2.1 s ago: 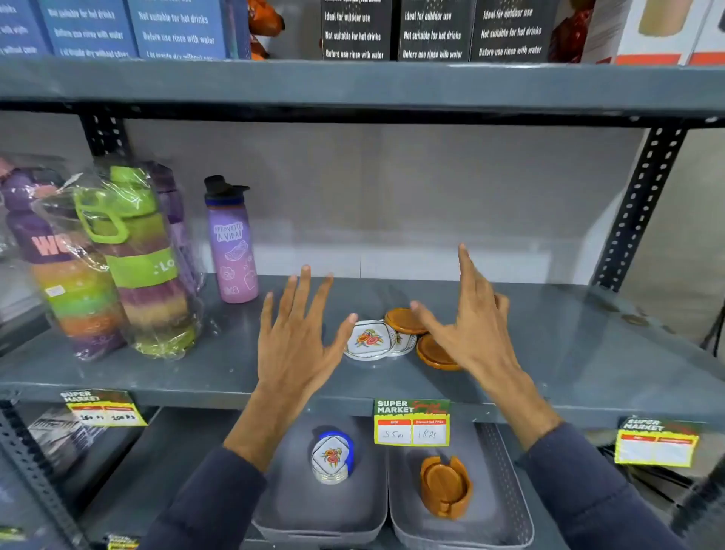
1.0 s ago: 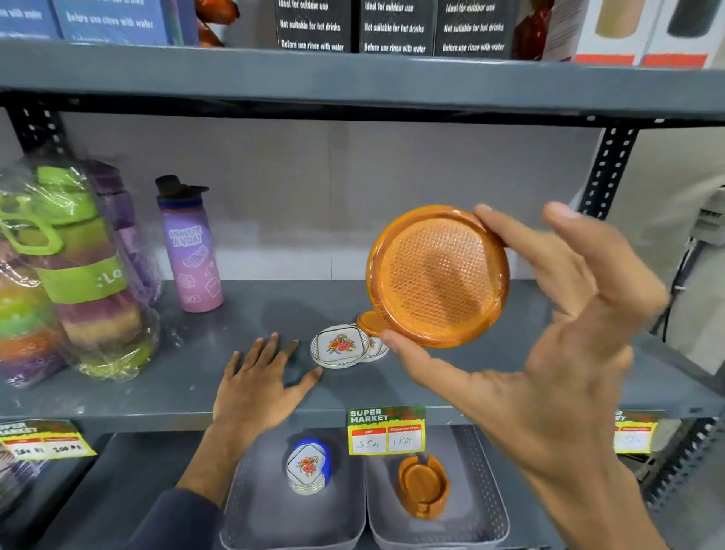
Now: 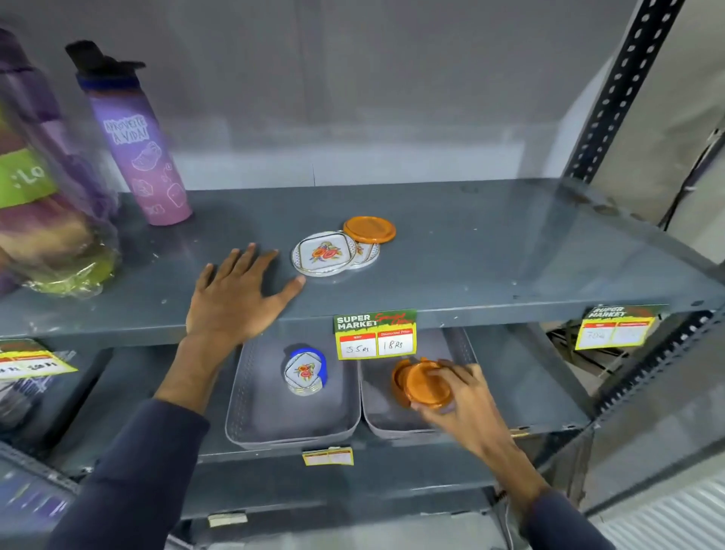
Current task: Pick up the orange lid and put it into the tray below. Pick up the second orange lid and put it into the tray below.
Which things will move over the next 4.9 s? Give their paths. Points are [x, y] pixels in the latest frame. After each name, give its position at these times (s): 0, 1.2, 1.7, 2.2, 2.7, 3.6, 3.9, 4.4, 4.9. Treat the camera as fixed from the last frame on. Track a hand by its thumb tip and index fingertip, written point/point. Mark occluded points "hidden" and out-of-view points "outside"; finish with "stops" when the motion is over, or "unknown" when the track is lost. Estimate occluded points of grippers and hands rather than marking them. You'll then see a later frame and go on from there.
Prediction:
round orange lid: [428, 384] [416, 377] [412, 383] [412, 383] [412, 383] [412, 383] [412, 383] hidden hidden
round orange lid: [369, 229] [369, 229] [369, 229] [369, 229] [369, 229] [371, 106] [386, 147] [425, 398] [414, 380]
right hand: [413, 407]/[427, 374] [419, 403]/[413, 361] [417, 381]/[416, 362] [434, 291]/[455, 257] [353, 233]/[393, 183] [333, 211]/[469, 127] [351, 252]/[483, 153] [421, 446]/[455, 383] [399, 394]/[414, 380]

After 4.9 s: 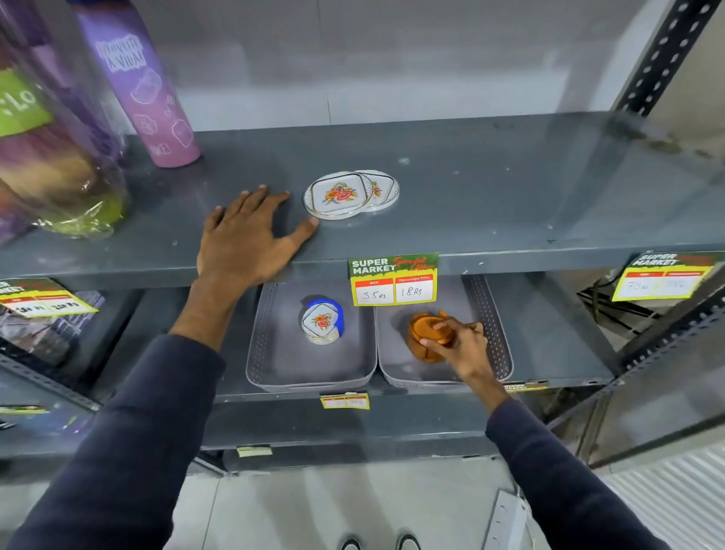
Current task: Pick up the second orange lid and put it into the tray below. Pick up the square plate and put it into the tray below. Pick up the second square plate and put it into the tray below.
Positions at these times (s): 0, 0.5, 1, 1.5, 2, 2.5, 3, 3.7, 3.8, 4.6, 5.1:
white floral square plate: [338, 195] [338, 195] [338, 195] [338, 195] [335, 132] [292, 16] [307, 361] [310, 328] [309, 327] [315, 318] [288, 310]
left hand: [312, 221]/[285, 191] [312, 220]/[285, 192] [313, 220]/[284, 193] [312, 221]/[284, 191] [309, 218]/[284, 189] [286, 220]/[282, 189] [293, 217]/[285, 193] stops
right hand: [416, 345]/[431, 331] [423, 343]/[439, 326] [447, 292]/[461, 265] [319, 195]/[367, 97] [304, 185]/[369, 57] [231, 197]/outside [295, 420]/[314, 333] [298, 341]/[318, 328] [298, 343]/[319, 331] [307, 339]/[323, 305] [293, 265]/[336, 182]

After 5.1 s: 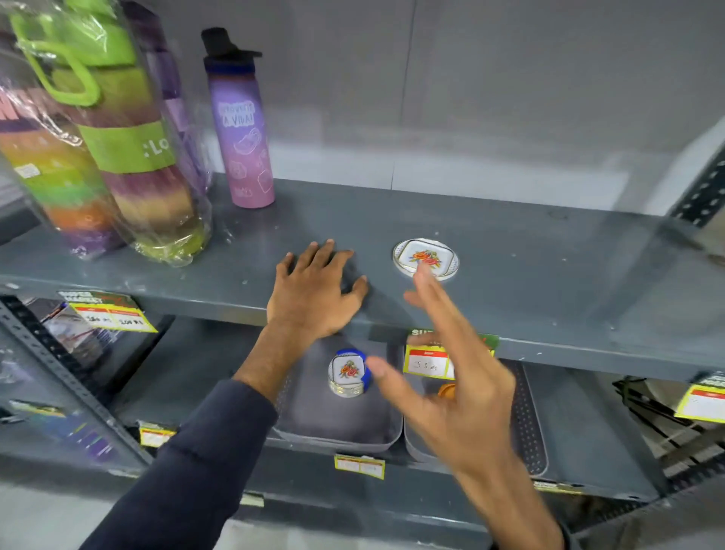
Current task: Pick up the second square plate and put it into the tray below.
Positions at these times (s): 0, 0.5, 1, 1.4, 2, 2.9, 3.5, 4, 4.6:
white floral square plate: [426, 259] [426, 259] [452, 178] [492, 184] [333, 399] [340, 370] [344, 365] [343, 373] [352, 377]
right hand: [379, 336]/[430, 265] [394, 267]/[455, 213] [390, 239]/[520, 138] [389, 284]/[581, 154] [313, 419]/[342, 380] [324, 391]/[345, 379] [326, 396]/[351, 356] [332, 408]/[339, 356] [457, 443]/[459, 387]

